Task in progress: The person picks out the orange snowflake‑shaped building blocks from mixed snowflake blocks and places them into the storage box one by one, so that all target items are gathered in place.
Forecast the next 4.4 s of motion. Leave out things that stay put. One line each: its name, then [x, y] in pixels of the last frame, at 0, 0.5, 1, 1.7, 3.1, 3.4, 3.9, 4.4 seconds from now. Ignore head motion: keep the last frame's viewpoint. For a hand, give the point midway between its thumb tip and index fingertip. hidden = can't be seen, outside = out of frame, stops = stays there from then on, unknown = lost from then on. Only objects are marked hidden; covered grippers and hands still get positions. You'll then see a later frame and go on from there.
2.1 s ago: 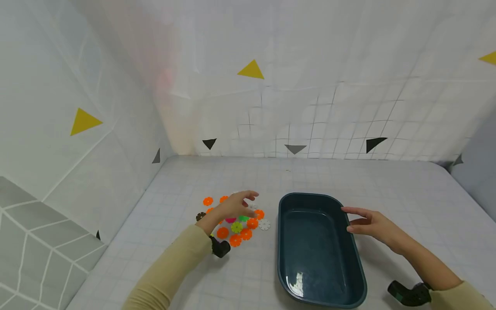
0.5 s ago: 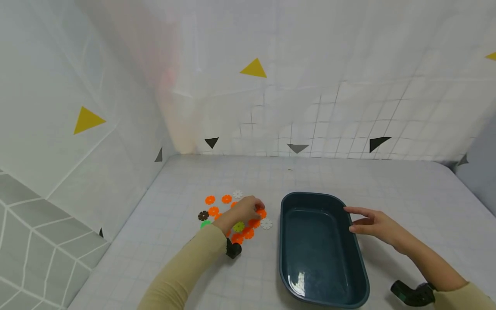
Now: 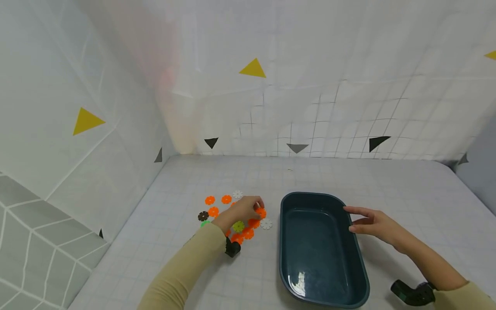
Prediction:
orange snowflake block: [261, 213] [260, 213] [259, 212] [257, 206] [257, 197] [257, 195] [262, 193] [269, 193]
left hand: [268, 215] [266, 213] [266, 213] [263, 204] [262, 195] [263, 193] [268, 191] [274, 191]

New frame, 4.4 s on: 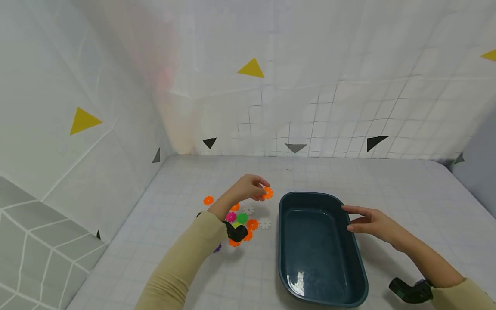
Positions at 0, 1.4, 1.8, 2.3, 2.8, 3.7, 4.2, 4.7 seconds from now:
orange snowflake block: [267, 193] [283, 192] [287, 192] [296, 194] [303, 196] [313, 199] [318, 201] [329, 203]
left hand: [273, 190] [288, 190] [293, 190] [301, 192] [308, 194] [318, 198] [323, 201] [333, 202]

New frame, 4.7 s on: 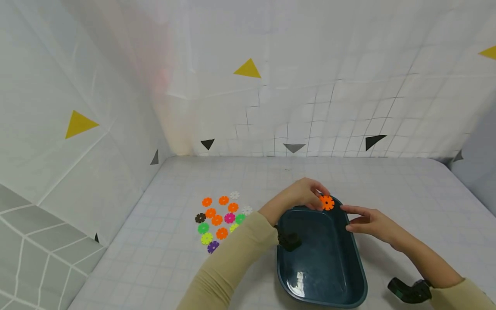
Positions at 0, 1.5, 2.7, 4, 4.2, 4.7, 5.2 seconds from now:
orange snowflake block: [327, 203] [330, 214] [326, 221] [320, 223] stops
left hand: [332, 202] [333, 212] [330, 219] [322, 222] [322, 222] [321, 219] [315, 209]

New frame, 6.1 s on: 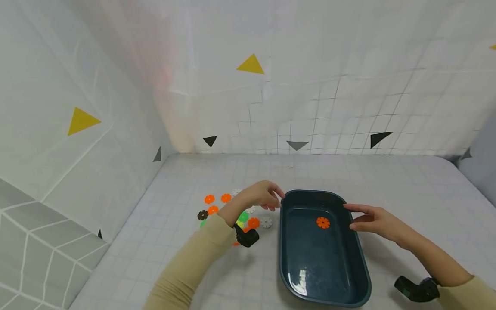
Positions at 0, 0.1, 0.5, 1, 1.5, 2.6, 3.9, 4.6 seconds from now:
left hand: [288, 203] [285, 203] [279, 202] [270, 206] [264, 212] [259, 221] [260, 223] [260, 216]

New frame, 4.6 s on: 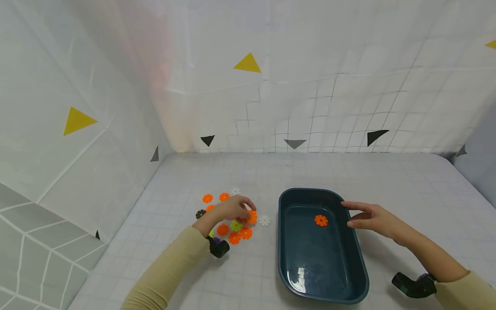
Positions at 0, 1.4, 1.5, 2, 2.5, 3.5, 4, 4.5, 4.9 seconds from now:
orange snowflake block: [252, 217] [260, 199] [261, 199] [264, 198] [267, 200] [287, 208] [293, 209] [298, 210] [306, 213]
left hand: [258, 215] [265, 198] [266, 198] [269, 197] [273, 199] [293, 206] [299, 207] [305, 208] [312, 211]

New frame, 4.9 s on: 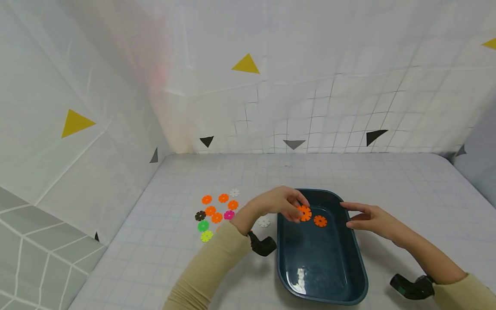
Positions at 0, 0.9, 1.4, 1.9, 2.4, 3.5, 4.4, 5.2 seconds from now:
orange snowflake block: [305, 214] [326, 222] [328, 226] [333, 228] [328, 234] [324, 236] stops
left hand: [311, 211] [331, 220] [335, 224] [338, 228] [333, 234] [330, 234] [329, 232] [322, 218]

